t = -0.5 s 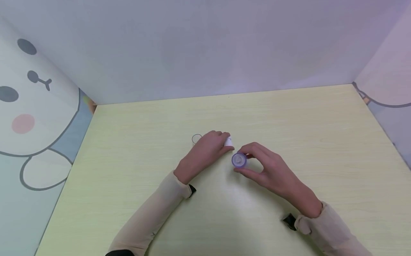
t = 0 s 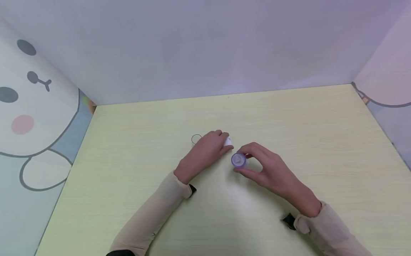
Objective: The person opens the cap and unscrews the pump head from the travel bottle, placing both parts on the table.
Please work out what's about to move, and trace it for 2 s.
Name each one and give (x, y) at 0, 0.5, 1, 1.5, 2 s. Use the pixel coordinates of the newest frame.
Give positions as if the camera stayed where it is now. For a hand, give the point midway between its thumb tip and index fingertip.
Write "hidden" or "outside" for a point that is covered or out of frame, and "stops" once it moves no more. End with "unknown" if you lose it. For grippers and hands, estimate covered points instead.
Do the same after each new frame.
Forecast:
translucent purple travel bottle: (239, 161) (240, 157) (244, 144) (245, 138) (246, 137)
left hand: (229, 146) (229, 143) (222, 147) (208, 161) (196, 167)
right hand: (237, 167) (240, 164) (243, 148) (244, 141) (245, 140)

